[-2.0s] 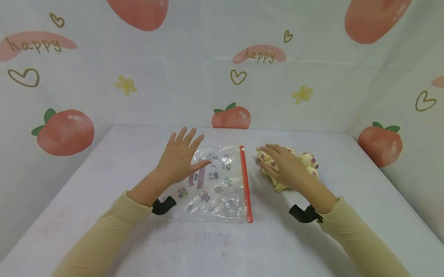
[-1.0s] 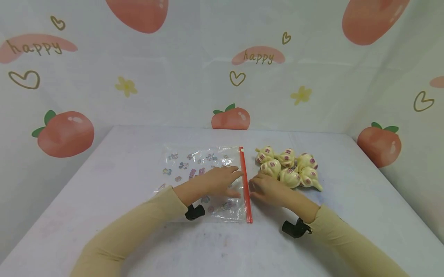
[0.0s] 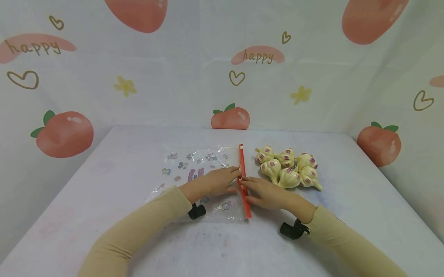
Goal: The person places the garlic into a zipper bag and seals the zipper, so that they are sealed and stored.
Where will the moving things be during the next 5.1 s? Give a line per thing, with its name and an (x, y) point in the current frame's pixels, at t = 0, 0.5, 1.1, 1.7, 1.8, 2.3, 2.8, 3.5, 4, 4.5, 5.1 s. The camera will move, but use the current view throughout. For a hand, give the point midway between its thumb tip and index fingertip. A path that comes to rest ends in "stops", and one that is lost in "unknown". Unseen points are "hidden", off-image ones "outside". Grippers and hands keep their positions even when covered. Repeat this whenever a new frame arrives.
left hand: (238, 186) (237, 182) (229, 172) (222, 164) (221, 164) (221, 161) stops
right hand: (240, 191) (240, 192) (242, 193) (242, 193) (242, 192) (242, 187) (242, 184) (261, 166) (270, 161) stops

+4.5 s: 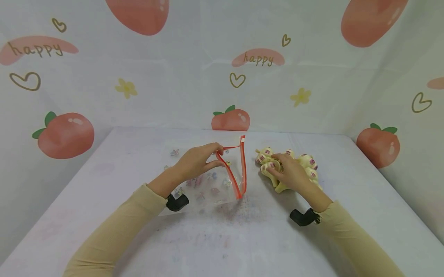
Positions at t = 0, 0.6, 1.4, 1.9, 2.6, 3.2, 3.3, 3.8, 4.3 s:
garlic bulb: (271, 170) (271, 169) (272, 165) (272, 161) (270, 159) (266, 156) (266, 156) (262, 155) (256, 156)
right hand: (269, 163) (269, 163) (271, 160) (273, 156) (269, 153) (265, 151) (265, 151) (261, 151) (255, 152)

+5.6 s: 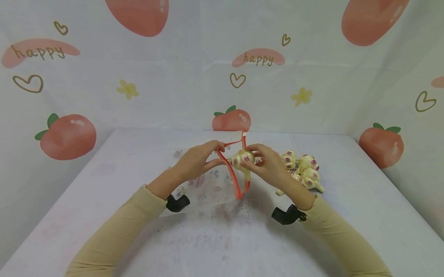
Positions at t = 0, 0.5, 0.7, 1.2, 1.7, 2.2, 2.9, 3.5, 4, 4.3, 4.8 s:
garlic bulb: (243, 162) (242, 161) (241, 161) (222, 182) stops
right hand: (242, 157) (238, 158) (238, 158) (240, 157) (257, 153) (271, 152) (283, 161) (286, 171) (286, 177) stops

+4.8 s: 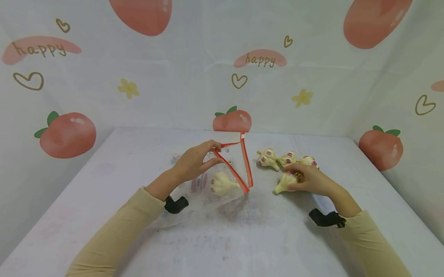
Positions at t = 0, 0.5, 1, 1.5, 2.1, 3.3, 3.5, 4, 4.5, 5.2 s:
garlic bulb: (287, 182) (286, 176) (284, 170) (282, 165) (281, 162) (271, 158) (269, 157) (262, 157) (252, 162) (245, 165)
right hand: (284, 180) (284, 174) (283, 169) (282, 164) (280, 161) (271, 157) (269, 156) (261, 157) (250, 161) (242, 165)

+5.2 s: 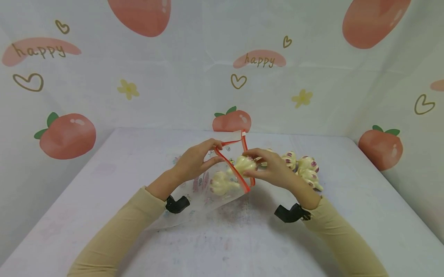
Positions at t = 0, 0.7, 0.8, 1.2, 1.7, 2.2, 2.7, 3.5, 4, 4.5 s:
garlic bulb: (244, 165) (239, 170) (238, 171) (236, 174) (233, 177) (231, 178) (227, 178) stops
left hand: (220, 156) (221, 154) (221, 154) (222, 153) (223, 151) (221, 151) (219, 148) (215, 144) (216, 146) (216, 148)
right hand: (241, 165) (238, 168) (237, 168) (234, 171) (230, 176) (232, 175) (242, 168) (256, 163) (270, 160) (288, 154)

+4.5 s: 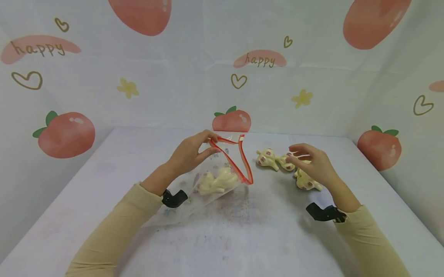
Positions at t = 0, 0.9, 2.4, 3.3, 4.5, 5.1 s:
garlic bulb: (307, 180) (307, 180) (307, 180) (305, 176) (292, 170) (284, 166)
right hand: (288, 154) (309, 165) (308, 177) (308, 174) (293, 168) (287, 164)

